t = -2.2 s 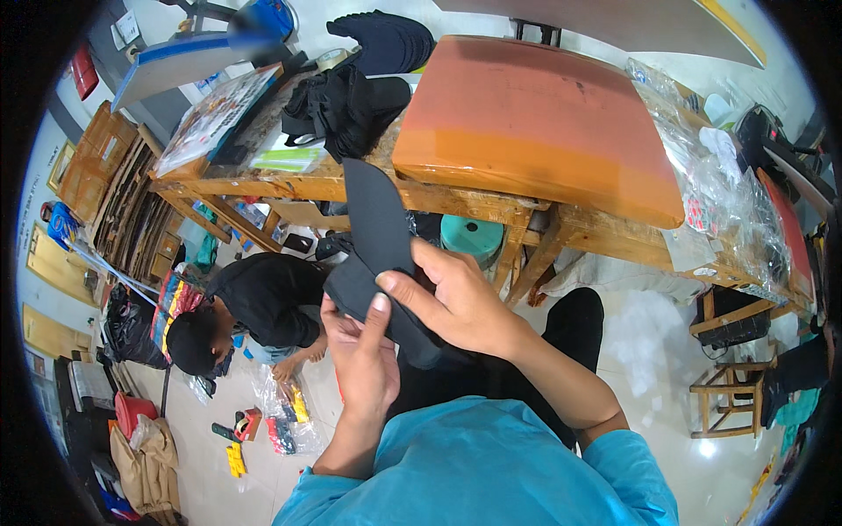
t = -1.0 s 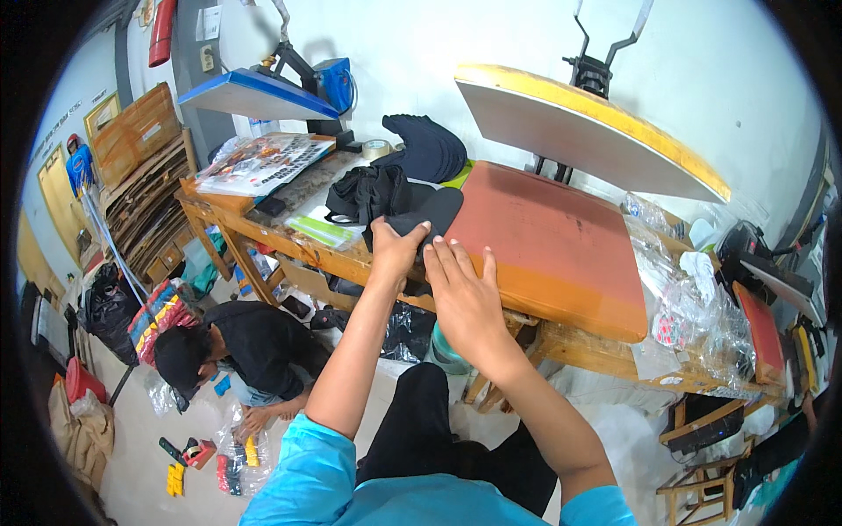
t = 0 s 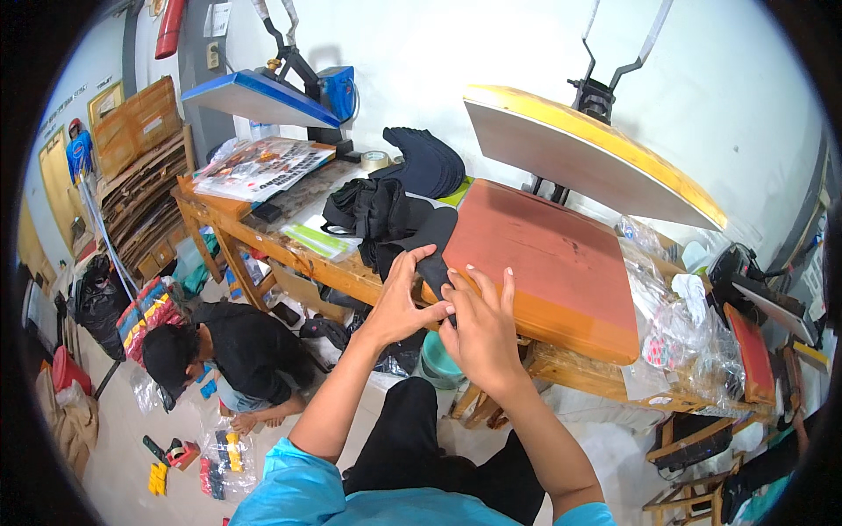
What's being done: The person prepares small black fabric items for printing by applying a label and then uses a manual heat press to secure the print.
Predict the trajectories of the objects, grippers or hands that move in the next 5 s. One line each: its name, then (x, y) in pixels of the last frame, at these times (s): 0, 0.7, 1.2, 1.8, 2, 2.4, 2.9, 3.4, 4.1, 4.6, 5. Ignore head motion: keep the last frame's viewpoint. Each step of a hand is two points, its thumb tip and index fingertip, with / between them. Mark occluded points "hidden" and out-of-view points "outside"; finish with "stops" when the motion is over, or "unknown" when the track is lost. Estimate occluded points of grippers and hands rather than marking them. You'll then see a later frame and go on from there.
black fabric visor cap: (430, 245) (434, 252) (434, 255) (421, 258) (413, 260) (418, 258) (433, 261) (426, 263) (434, 258) stops
small transfer label: hidden hidden hidden hidden hidden hidden hidden hidden (670, 372) (509, 305) (445, 268)
left hand: (455, 308)/(431, 246) (443, 307)/(424, 246) (448, 305)/(429, 248) (430, 297)/(420, 245) (423, 299)/(410, 246) (429, 301)/(413, 244) (450, 310)/(425, 245) (449, 312)/(422, 249) (457, 312)/(430, 246) stops
right hand: (448, 324)/(447, 292) (444, 327)/(453, 295) (477, 386)/(495, 363) (724, 332)/(728, 325) (717, 376)/(717, 375) (700, 366)/(701, 369) (702, 375)/(701, 376) (713, 361)/(713, 367) (677, 375)/(680, 373) (522, 315)/(527, 308) (453, 283)/(461, 275)

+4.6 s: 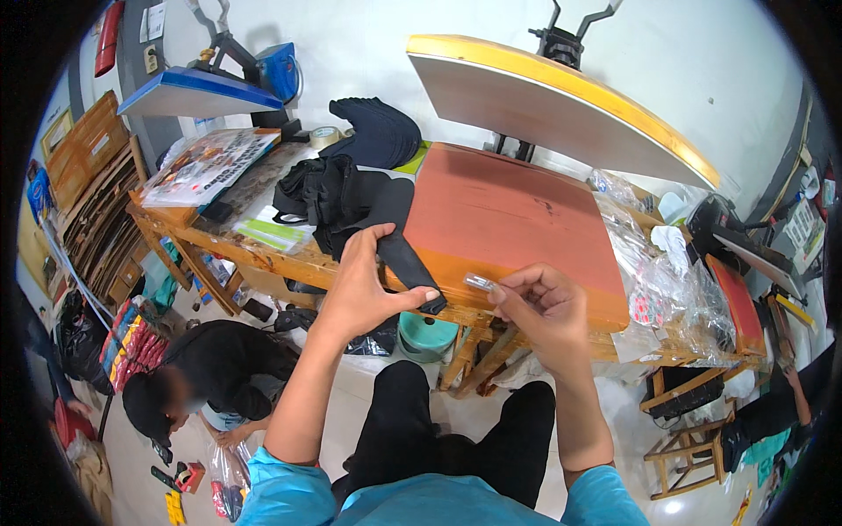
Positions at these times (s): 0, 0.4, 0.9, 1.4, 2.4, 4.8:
small transfer label: (482, 283) (402, 250) (401, 258) (400, 259) (403, 260) (385, 269)
right hand: (497, 293)/(502, 285) (416, 266)/(424, 255) (417, 281)/(424, 257) (419, 288)/(423, 264) (413, 236)/(385, 225) unknown

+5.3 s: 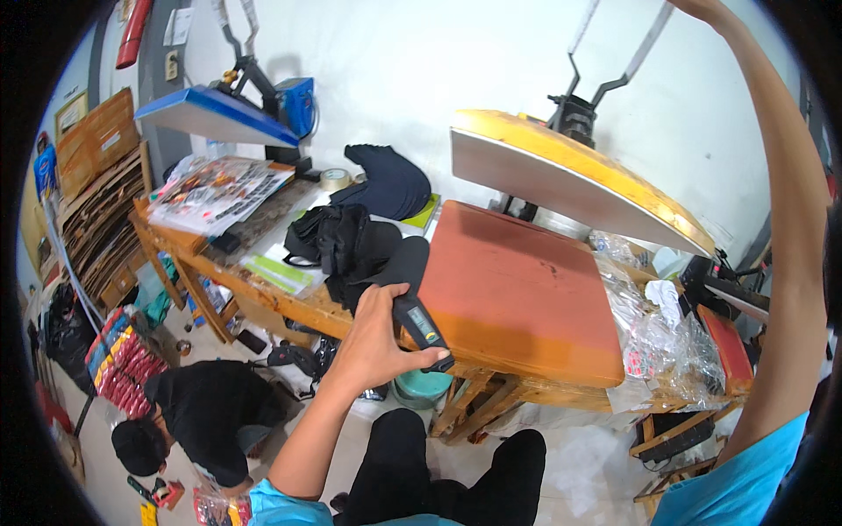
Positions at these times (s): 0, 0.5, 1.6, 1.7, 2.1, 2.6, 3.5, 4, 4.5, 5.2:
small transfer label: (422, 323) (422, 323) (422, 323) (422, 323) (422, 323) (422, 323) (422, 323) (422, 323) (428, 331) (440, 327)
yellow heat press lid with lever: (579, 178) (550, 242) (526, 284) (526, 285) (526, 285) (530, 283) (528, 284) (527, 280) (533, 276) (537, 276)
left hand: (439, 354)/(402, 287) (443, 353)/(407, 286) (444, 351)/(410, 286) (447, 352)/(409, 286) (446, 352)/(406, 286) (447, 352)/(408, 286) (442, 347)/(403, 284) (444, 348)/(404, 284) (444, 347)/(407, 284) (454, 346)/(418, 284)
right hand: outside (650, 12)/(669, 10) (611, 231)/(648, 246) (613, 231)/(649, 247) (609, 229)/(648, 246) (630, 206)/(660, 223) (615, 228)/(657, 245) (620, 220)/(660, 238) (639, 179)/(667, 185) (648, 174)/(678, 162)

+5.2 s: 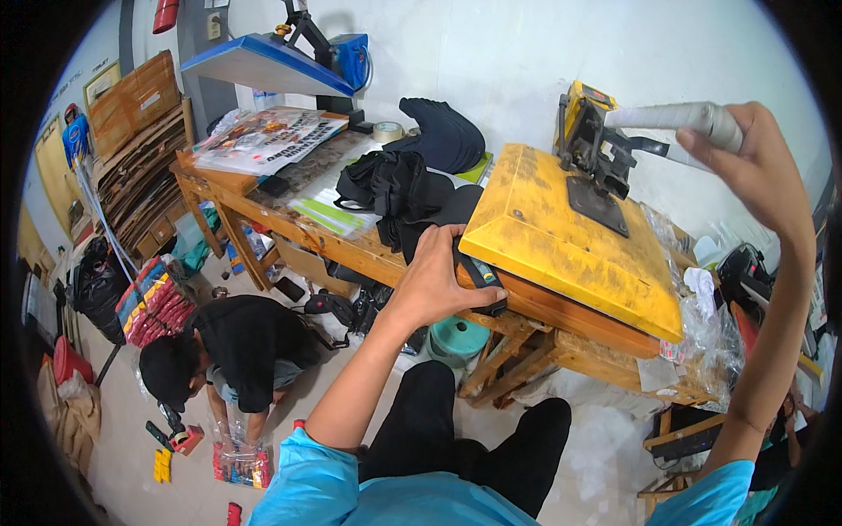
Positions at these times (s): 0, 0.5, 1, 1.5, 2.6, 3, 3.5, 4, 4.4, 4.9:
yellow heat press lid with lever: (578, 235) (568, 242) (562, 240) (586, 227) (550, 232) (542, 237) (538, 242) (538, 238) (534, 240) (549, 233)
left hand: (494, 294)/(461, 230) (495, 294)/(460, 232) (494, 293)/(456, 230) (457, 315)/(434, 224) (689, 256)/(672, 259) (687, 254)/(662, 261) (688, 252)/(663, 260) (689, 252)/(664, 258) (693, 256)/(670, 258) (630, 293)/(626, 235)
right hand: (690, 139)/(717, 134) (672, 175)/(701, 191) (658, 202)/(692, 224) (635, 232)/(668, 241) (637, 251)/(651, 251) (632, 254)/(657, 243) (652, 248)/(664, 235) (652, 253)/(671, 240) (652, 258)/(674, 245) (617, 265)/(640, 263)

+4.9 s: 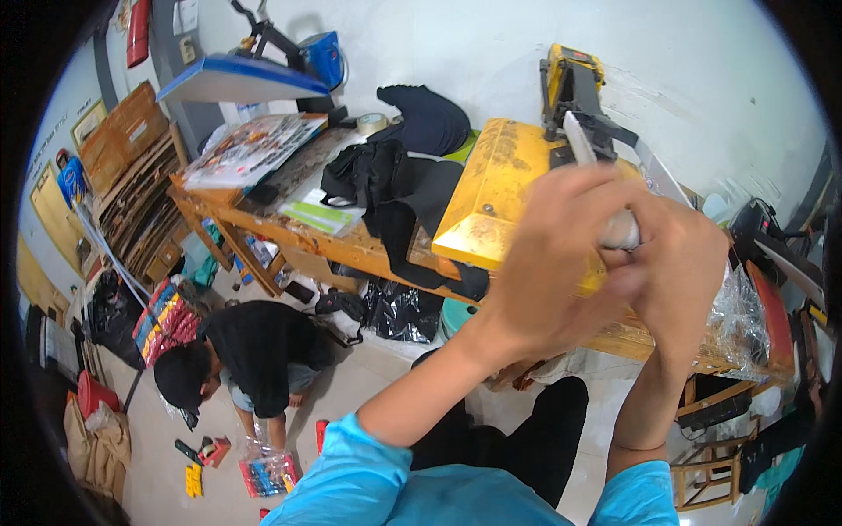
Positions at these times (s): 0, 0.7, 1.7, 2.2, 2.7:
yellow heat press lid with lever: (526, 204) (550, 211) (557, 218) hidden hidden
left hand: (622, 263)/(610, 196) (467, 278)/(423, 222) (492, 274)/(443, 217) stops
right hand: (609, 232)/(635, 226) (583, 215)/(637, 237) (634, 191)/(661, 192) unknown

